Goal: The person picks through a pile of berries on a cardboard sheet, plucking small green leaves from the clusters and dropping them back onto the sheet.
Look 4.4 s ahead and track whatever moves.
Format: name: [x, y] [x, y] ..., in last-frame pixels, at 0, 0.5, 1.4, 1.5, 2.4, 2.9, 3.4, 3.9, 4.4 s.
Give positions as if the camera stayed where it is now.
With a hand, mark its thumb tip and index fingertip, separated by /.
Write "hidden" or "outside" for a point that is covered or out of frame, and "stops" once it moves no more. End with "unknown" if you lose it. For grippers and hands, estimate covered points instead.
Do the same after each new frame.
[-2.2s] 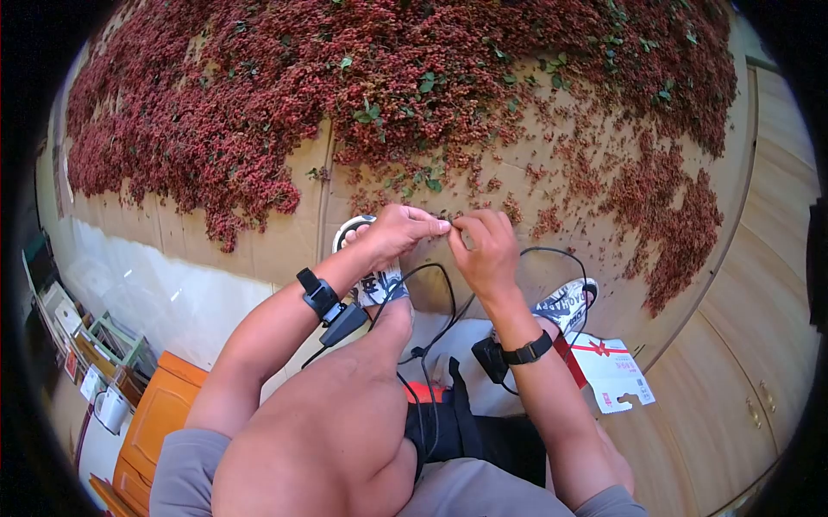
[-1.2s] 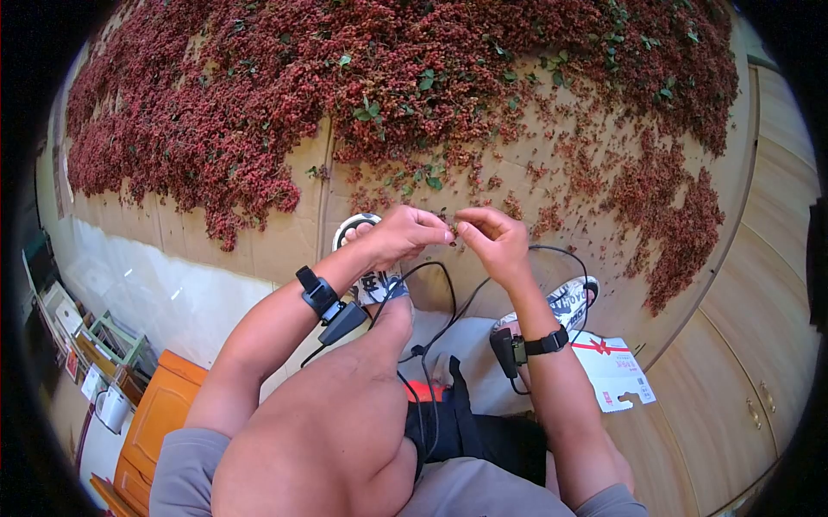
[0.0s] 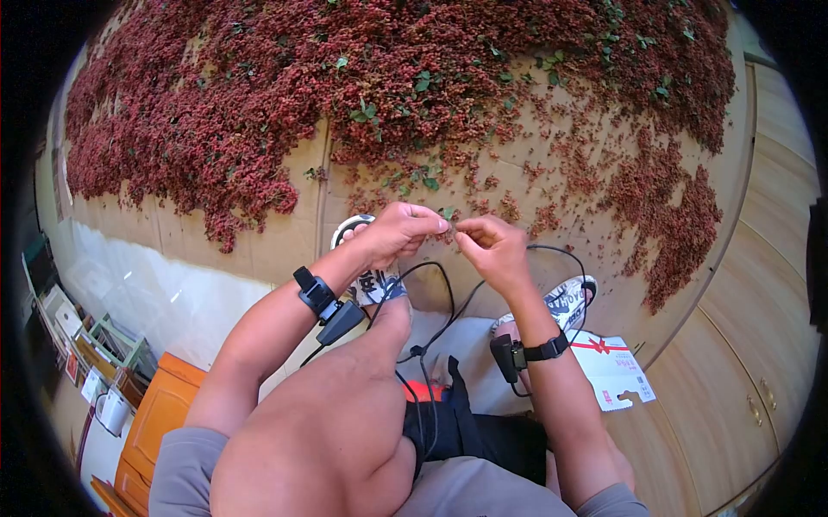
bunch of green leaves: hidden hidden hidden hidden [410, 250] [389, 228] [400, 237] hidden hidden
small red berry sprig: [450, 231] [453, 249] [457, 229] [454, 230] hidden hidden hidden hidden hidden
small leafy sprig: [430, 181] [430, 181] [430, 181] [430, 181] [430, 181] [445, 175] [440, 211] [439, 226] [449, 230]
left hand: [447, 223]/[444, 232] [455, 240]/[445, 243] [447, 223]/[443, 227] [446, 224]/[441, 230] [403, 252]/[414, 264] [405, 199]/[411, 217] [430, 209]/[433, 217] [439, 221]/[435, 231] [445, 228]/[441, 231]
right hand: [459, 234]/[460, 225] [487, 221]/[488, 215] [455, 230]/[460, 222] [455, 233]/[460, 224] [457, 199]/[454, 174] [448, 181]/[451, 177] [439, 218]/[440, 216] [449, 227]/[448, 215] [459, 233]/[460, 227]

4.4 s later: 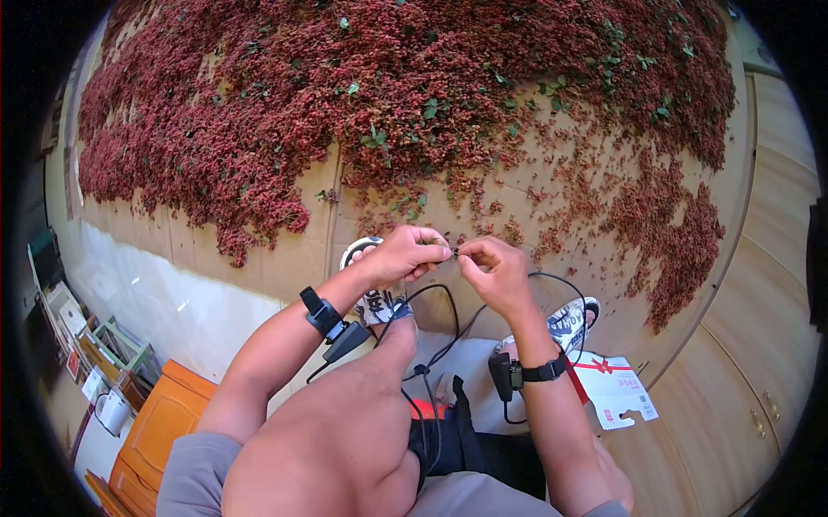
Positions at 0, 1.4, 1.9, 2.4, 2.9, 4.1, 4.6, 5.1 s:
bunch of green leaves: hidden hidden hidden [357, 226] [360, 232] [358, 234] [375, 243] hidden
left hand: [450, 251]/[447, 254] [388, 205]/[388, 201] [392, 207]/[388, 204] [373, 197]/[365, 223] [375, 185]/[377, 214] [378, 203]/[383, 208] [395, 204]/[401, 218] [379, 210]/[379, 204]
right hand: [464, 257]/[465, 251] [434, 206]/[442, 198] [455, 227]/[452, 219] [430, 223]/[427, 220] [450, 226]/[440, 232] [446, 229]/[435, 231] [404, 229]/[411, 224] [418, 219]/[417, 209]

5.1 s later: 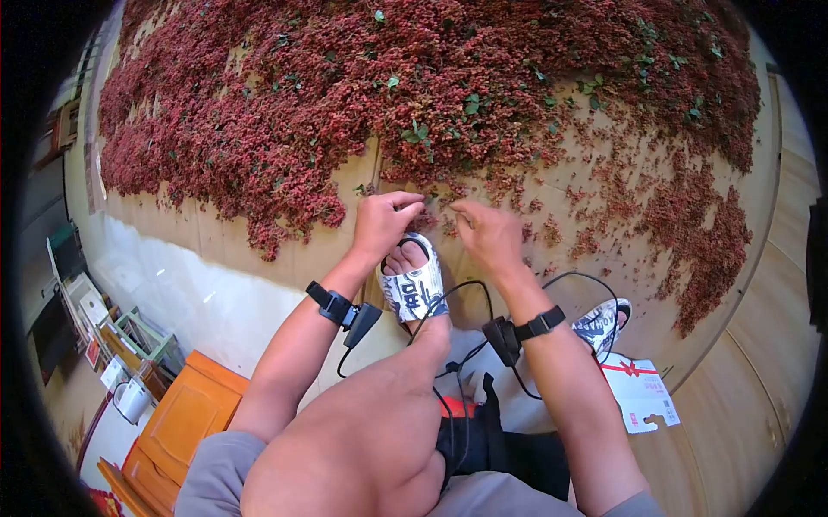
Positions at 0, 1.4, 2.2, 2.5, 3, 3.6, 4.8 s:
small clump of green leaves: hidden hidden [483, 243] [486, 237] [485, 235] [498, 221] [502, 236]
left hand: [419, 206]/[419, 200] [404, 184]/[410, 184] [424, 203]/[422, 196] [435, 201]/[433, 194] [476, 222]/[483, 213] [500, 238]/[493, 220] [490, 234]/[490, 233]
right hand: [459, 216]/[458, 205] [467, 219]/[474, 210] [487, 221]/[475, 240] [501, 215]/[470, 214] [502, 208]/[469, 207] [511, 200]/[498, 182] [518, 207]/[495, 206]

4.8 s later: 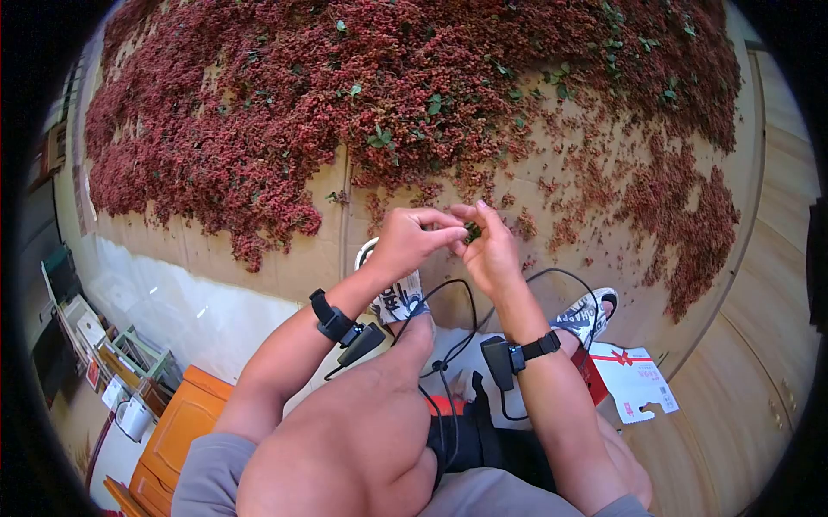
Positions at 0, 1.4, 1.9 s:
left hand: [458, 231]/[458, 231] [422, 199]/[443, 246] [434, 202]/[436, 239]
right hand: [485, 203]/[463, 204] [439, 244]/[439, 228] [462, 221]/[459, 222]

